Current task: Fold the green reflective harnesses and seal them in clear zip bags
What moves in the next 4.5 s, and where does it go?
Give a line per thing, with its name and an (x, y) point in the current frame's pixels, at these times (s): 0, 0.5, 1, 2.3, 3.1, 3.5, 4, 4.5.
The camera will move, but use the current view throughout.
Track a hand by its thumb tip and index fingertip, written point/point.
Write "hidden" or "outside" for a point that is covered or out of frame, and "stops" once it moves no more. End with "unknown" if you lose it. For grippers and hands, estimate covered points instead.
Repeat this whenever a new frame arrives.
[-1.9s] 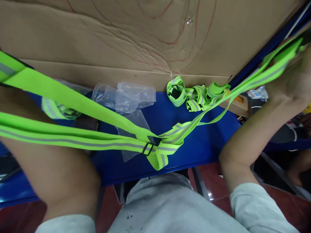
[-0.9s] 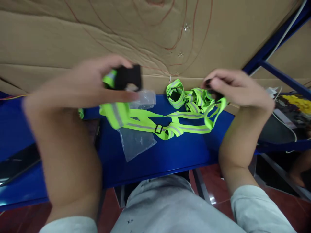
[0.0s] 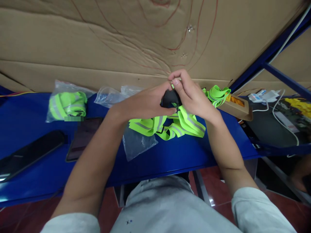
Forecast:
green reflective harness: (169, 120) (179, 107) (168, 102) (174, 113) (170, 118) (175, 111) (176, 108) (193, 90)
left hand: (177, 112)/(177, 95) (179, 109)/(179, 75) (167, 64)/(168, 64) (185, 107)/(186, 96) (183, 110)/(185, 100) (190, 118)/(191, 111) (190, 119)/(189, 114) (104, 132)/(78, 118)
right hand: (172, 78)/(170, 82) (198, 56)/(195, 55) (178, 74)/(169, 79) (173, 97)/(171, 83) (166, 99)/(164, 83) (177, 82)/(183, 89) (183, 75)/(180, 94) (211, 57)/(203, 77)

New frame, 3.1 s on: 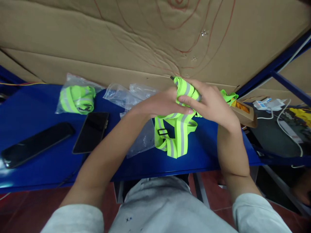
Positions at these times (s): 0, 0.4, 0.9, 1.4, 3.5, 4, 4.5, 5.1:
green reflective harness: (179, 118) (184, 112) (186, 109) (205, 92) hidden (197, 98) stops
left hand: (193, 112)/(195, 102) (200, 120)/(199, 113) (199, 120)/(197, 115) (111, 127)/(87, 112) (84, 149)/(81, 144) (83, 148)/(76, 140) (92, 146)/(81, 133) (90, 146)/(80, 132)
right hand: (178, 99)/(176, 83) (190, 84)/(194, 90) (199, 77)/(191, 95) (228, 61)/(215, 81) unknown

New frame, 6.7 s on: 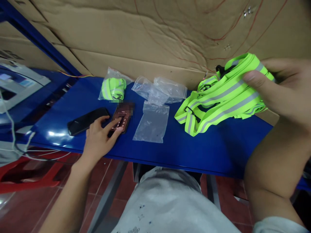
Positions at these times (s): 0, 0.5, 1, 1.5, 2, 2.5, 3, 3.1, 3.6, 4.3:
green reflective harness: (225, 96) (224, 96) (223, 97) (224, 97) (223, 97) (214, 103) (217, 95) (216, 91) (212, 95) (219, 93)
left hand: (119, 127)/(118, 119) (118, 129)/(117, 123) (122, 133)/(121, 126) (121, 131)/(120, 121) (117, 134)/(117, 122) (192, 123)/(180, 84) (240, 103)/(238, 93) (236, 100)/(234, 95) (219, 111)/(224, 106) (220, 119)/(221, 117)
right hand: (241, 77)/(238, 80) (239, 77)/(234, 79) (237, 78)/(233, 80) (238, 77)/(234, 77) (236, 81)/(231, 80) (224, 88)/(217, 86) (228, 72)/(224, 65) (228, 68)/(224, 70) (223, 64)/(220, 72) (236, 66)/(230, 78)

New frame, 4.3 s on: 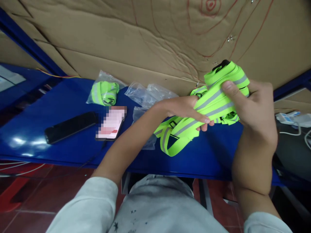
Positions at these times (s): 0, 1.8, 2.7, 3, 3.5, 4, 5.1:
green reflective harness: (211, 104) (223, 85) (204, 101) (200, 98) (211, 99) (206, 99) (194, 121)
clear zip bag: (144, 126) (144, 126) (144, 126) (144, 126) (144, 126) (144, 126) (160, 138)
right hand: (224, 83)/(219, 92) (218, 81)/(219, 69) (215, 81)/(205, 88) (198, 96)/(199, 82) (218, 81)/(205, 90) (209, 79)/(196, 86) (192, 124)/(192, 118)

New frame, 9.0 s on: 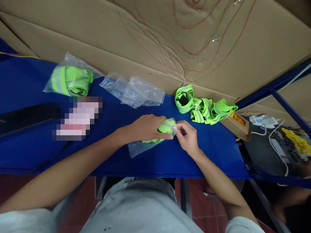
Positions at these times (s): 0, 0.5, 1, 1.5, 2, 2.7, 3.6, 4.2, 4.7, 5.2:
green reflective harness: (163, 129) (139, 153) (158, 139) (160, 136) (158, 141) (160, 150) (145, 109) (129, 100) (137, 108) (139, 112)
clear zip bag: (152, 139) (143, 153) (157, 137) (158, 135) (156, 140) (158, 149) (144, 105) (129, 98) (137, 106) (139, 109)
rolled green reflective harness: (184, 98) (184, 98) (184, 98) (184, 98) (184, 98) (184, 98) (184, 98) (168, 110) stops
left hand: (174, 138)/(163, 129) (172, 146)/(167, 145) (166, 118)/(168, 121) (161, 111)/(166, 117) (162, 114)/(165, 120) (163, 123)/(163, 130) (138, 84)/(136, 92) (113, 76)/(111, 85) (125, 87)/(123, 92) (130, 90)/(128, 95)
right hand: (172, 129)/(172, 131) (175, 152)/(163, 142) (174, 128)/(176, 120) (177, 124)/(177, 124) (172, 125)/(174, 128) (168, 135)/(171, 135) (179, 109)/(182, 98) (180, 103)/(178, 98) (173, 96)/(173, 100) (167, 97)/(168, 99)

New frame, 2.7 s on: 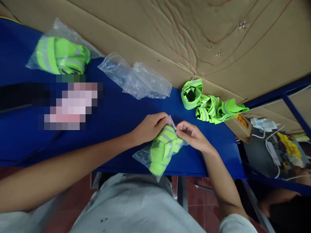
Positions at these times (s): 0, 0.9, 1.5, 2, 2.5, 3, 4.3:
green reflective harness: (164, 148) (153, 102) (133, 89) (141, 100) (144, 104) (145, 107) (146, 116)
clear zip bag: (162, 146) (153, 98) (133, 87) (142, 97) (144, 101) (144, 105) (146, 114)
rolled green reflective harness: (192, 94) (192, 93) (173, 104) (172, 104) (171, 103) stops
left hand: (170, 119)/(168, 126) (149, 71)/(144, 80) (116, 57)/(113, 68) (129, 73)/(127, 79) (136, 77)/(133, 83) (139, 79)/(135, 85) (146, 88)/(144, 92)
right hand: (175, 132)/(176, 132) (186, 104)/(190, 93) (189, 99)/(186, 92) (179, 90)/(179, 94) (173, 90)/(173, 93) (169, 80)/(171, 90) (172, 83)/(172, 89)

